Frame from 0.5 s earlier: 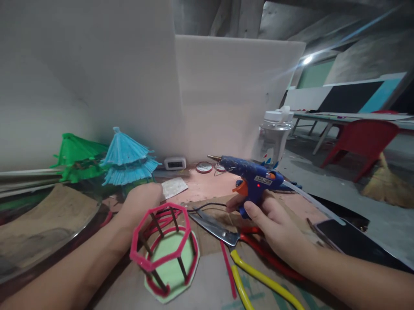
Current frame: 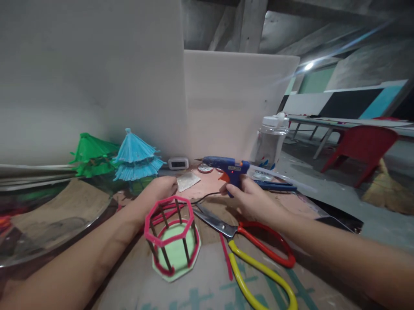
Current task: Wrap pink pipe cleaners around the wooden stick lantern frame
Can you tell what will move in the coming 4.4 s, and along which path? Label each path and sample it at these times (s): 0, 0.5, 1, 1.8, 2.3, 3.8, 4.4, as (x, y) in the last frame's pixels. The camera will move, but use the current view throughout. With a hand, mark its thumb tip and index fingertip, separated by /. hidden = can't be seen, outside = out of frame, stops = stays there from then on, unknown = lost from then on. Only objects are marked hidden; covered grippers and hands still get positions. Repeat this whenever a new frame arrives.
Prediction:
blue hot glue gun: (230, 168) (209, 160) (209, 164) (209, 168) (204, 172) (225, 155) (225, 155)
small white paper piece: (188, 181) (182, 183) (189, 185) (190, 185) (184, 187) (199, 186) (199, 186)
left hand: (176, 186)/(174, 192) (171, 189)/(169, 191) (174, 185)/(174, 189) (176, 186)/(173, 190) (174, 186)/(172, 193) (196, 173)/(195, 174) (196, 175)/(195, 175)
right hand: (225, 183)/(225, 184) (203, 166)/(204, 172) (212, 175)/(211, 174) (213, 177)/(211, 172) (209, 181)/(209, 175) (221, 165)/(221, 167) (221, 165)/(221, 168)

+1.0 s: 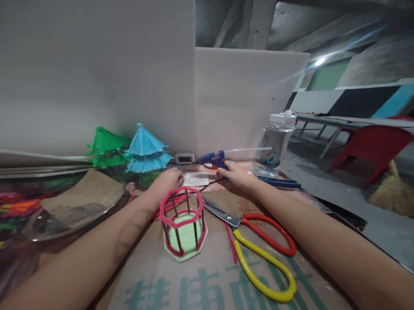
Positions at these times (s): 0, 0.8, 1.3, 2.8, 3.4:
blue hot glue gun: (215, 159) (215, 163) (210, 167) (231, 151) (231, 151)
small white paper piece: (195, 179) (196, 179) (191, 180) (206, 179) (206, 179)
left hand: (181, 179)/(180, 183) (183, 179)/(180, 184) (181, 179)/(179, 185) (202, 168)/(200, 169) (201, 170)/(200, 170)
right hand: (217, 170)/(217, 169) (218, 172)/(216, 167) (214, 176)/(214, 170) (226, 161)/(227, 163) (226, 161)/(226, 164)

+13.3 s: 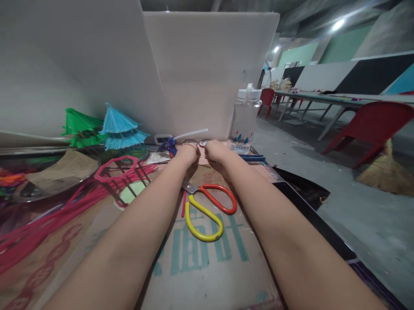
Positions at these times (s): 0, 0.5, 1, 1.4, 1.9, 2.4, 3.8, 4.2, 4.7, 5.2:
blue-handled pliers: (252, 158) (252, 158) (252, 158) (252, 158) (252, 158) (252, 158) (252, 158) (252, 158) (252, 158) (234, 162)
left hand: (200, 159)/(197, 156) (202, 159)/(198, 156) (208, 148)/(204, 143) (200, 157)/(196, 154) (199, 160)/(196, 157) (199, 160)/(196, 157) (213, 160)/(212, 153) (212, 158)/(212, 158) (215, 160)/(210, 158) (216, 157)/(213, 154)

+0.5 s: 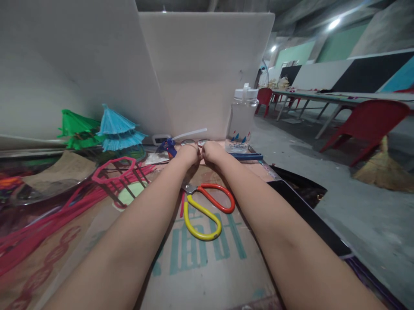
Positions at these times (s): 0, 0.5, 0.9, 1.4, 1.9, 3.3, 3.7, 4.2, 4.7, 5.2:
blue-handled pliers: (247, 157) (247, 157) (247, 157) (247, 157) (247, 157) (247, 157) (247, 157) (247, 157) (231, 161) (246, 167)
left hand: (200, 159)/(197, 156) (206, 148)/(203, 143) (198, 157)/(195, 154) (197, 159)/(194, 157) (197, 160)/(194, 157) (212, 160)/(210, 153) (210, 158)/(211, 158) (213, 159)/(209, 158) (214, 157)/(211, 154) (209, 157)/(206, 155)

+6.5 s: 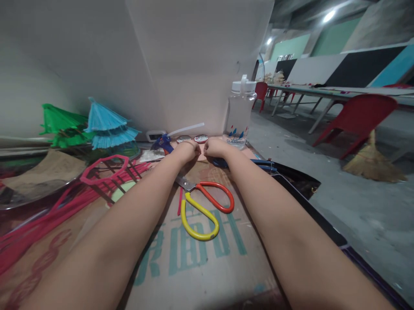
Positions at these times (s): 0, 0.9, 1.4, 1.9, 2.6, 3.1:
left hand: (200, 154)/(198, 154) (197, 156)/(199, 156) (210, 159)/(210, 155) (204, 158)/(203, 156) (204, 161)/(199, 162) (199, 160)/(204, 162)
right hand: (208, 156)/(206, 156) (207, 156)/(205, 157) (220, 151)/(217, 153) (229, 150)/(227, 152) (225, 152)/(224, 153) (218, 158)/(216, 160)

